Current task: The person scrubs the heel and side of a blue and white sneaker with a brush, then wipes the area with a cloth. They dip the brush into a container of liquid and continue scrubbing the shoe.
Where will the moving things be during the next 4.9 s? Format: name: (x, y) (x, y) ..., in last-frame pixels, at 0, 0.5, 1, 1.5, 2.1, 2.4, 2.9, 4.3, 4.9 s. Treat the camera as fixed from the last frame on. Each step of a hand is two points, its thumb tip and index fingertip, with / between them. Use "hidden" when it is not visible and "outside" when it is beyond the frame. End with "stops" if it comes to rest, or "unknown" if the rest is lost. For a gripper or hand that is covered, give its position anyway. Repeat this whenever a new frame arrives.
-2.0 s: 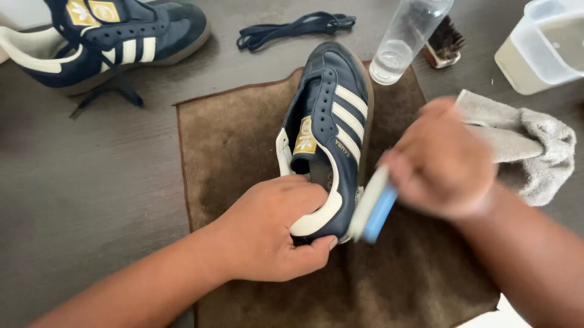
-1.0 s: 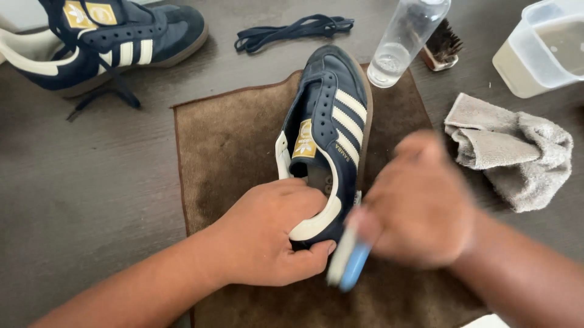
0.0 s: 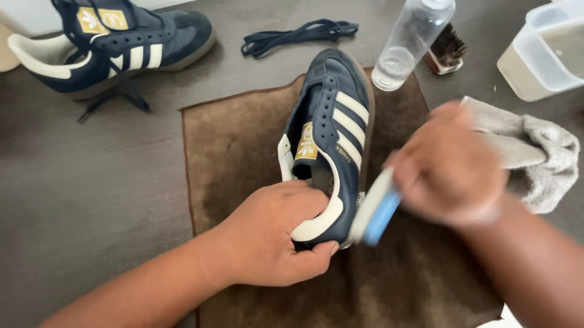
blue scrub brush with white bristles: (378, 207) (384, 191) (359, 249) (351, 265) (383, 199) (369, 234) (385, 192) (364, 256) (362, 246)
right hand: (409, 144)/(407, 166) (394, 140)/(414, 159) (358, 202)/(377, 206) (339, 238)/(372, 236) (389, 150)/(420, 166) (373, 187)/(397, 206) (397, 140)/(422, 160) (356, 210)/(374, 204) (368, 191)/(383, 190)

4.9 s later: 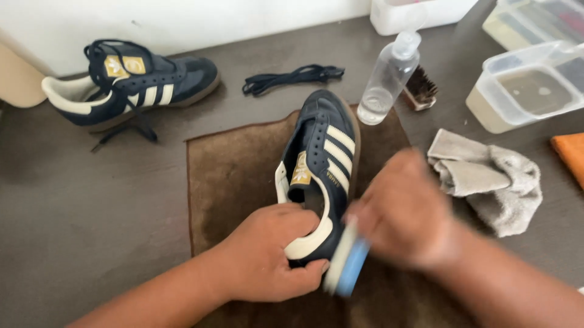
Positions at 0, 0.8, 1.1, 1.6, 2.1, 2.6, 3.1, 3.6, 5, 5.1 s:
blue scrub brush with white bristles: (349, 259) (351, 255) (372, 219) (352, 254) (331, 298) (343, 281) (372, 212) (358, 243) (340, 293) (357, 257)
right hand: (351, 209)/(366, 209) (354, 206)/(367, 210) (377, 175)/(399, 190) (356, 203)/(370, 207) (313, 269)/(352, 272) (335, 240)/(364, 241) (381, 164)/(397, 182) (369, 192)/(379, 195) (319, 266)/(362, 267) (355, 210)/(366, 207)

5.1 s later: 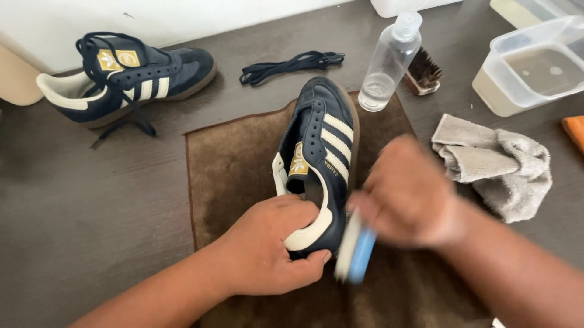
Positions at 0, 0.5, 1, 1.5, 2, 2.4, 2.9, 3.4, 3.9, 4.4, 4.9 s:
blue scrub brush with white bristles: (357, 247) (372, 201) (360, 230) (338, 279) (334, 287) (333, 281) (349, 257) (368, 206) (361, 222) (337, 274) (334, 285)
right hand: (353, 199)/(366, 196) (382, 150)/(405, 171) (374, 170)/(382, 181) (332, 234)/(359, 239) (315, 256)/(362, 257) (322, 249)/(355, 246) (347, 211)/(360, 210) (379, 157)/(403, 175) (377, 165)/(387, 187) (333, 237)/(355, 237) (323, 255)/(355, 260)

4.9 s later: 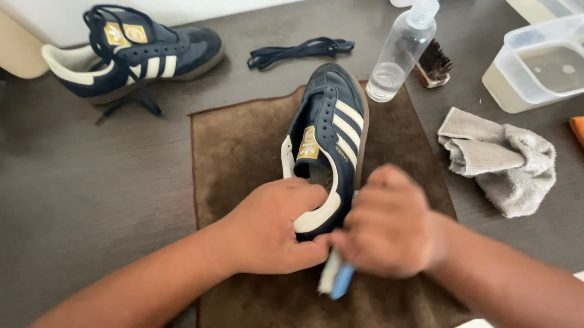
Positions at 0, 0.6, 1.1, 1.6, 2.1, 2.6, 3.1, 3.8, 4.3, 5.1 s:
blue scrub brush with white bristles: (339, 266) (377, 195) (356, 232) (329, 272) (346, 251) (368, 220) (374, 207) (347, 249) (378, 206) (365, 224)
right hand: (330, 236)/(361, 243) (400, 143)/(423, 170) (371, 176)/(378, 191) (324, 242)/(357, 249) (350, 215)/(374, 226) (381, 174)/(394, 185) (393, 159)/(417, 178) (352, 215)/(370, 213) (404, 156)/(413, 175) (392, 168)/(393, 190)

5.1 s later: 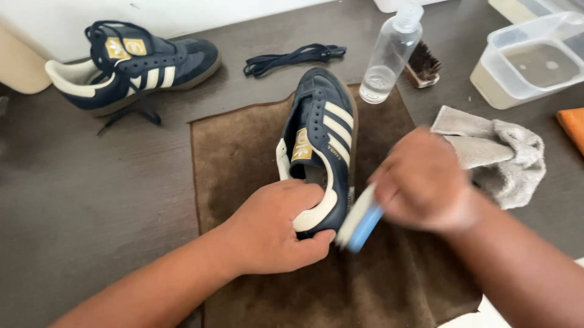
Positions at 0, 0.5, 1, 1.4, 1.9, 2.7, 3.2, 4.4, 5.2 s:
blue scrub brush with white bristles: (361, 219) (366, 202) (348, 232) (351, 228) (328, 263) (337, 249) (331, 262) stops
right hand: (384, 164)/(387, 185) (385, 152)/(409, 172) (385, 173)/(373, 188) (387, 169)/(388, 188) (326, 240)/(353, 243) (344, 217)/(362, 229) (327, 238)/(350, 245) (332, 236)/(355, 238) (331, 234)/(366, 245)

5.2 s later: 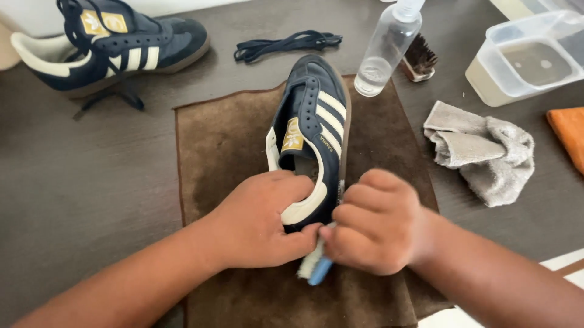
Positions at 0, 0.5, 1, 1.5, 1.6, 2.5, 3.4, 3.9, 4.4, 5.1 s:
blue scrub brush with white bristles: (319, 255) (343, 228) (363, 188) (341, 228) (319, 261) (332, 242) (354, 213) (360, 199) (334, 236) (361, 190)
right hand: (322, 230)/(358, 241) (360, 184)/(372, 198) (392, 140)/(419, 166) (375, 174)/(379, 191) (317, 235)/(354, 243) (337, 207)/(355, 212) (377, 156)/(385, 180) (378, 145)/(400, 168) (362, 197)/(375, 212) (388, 141)/(411, 163)

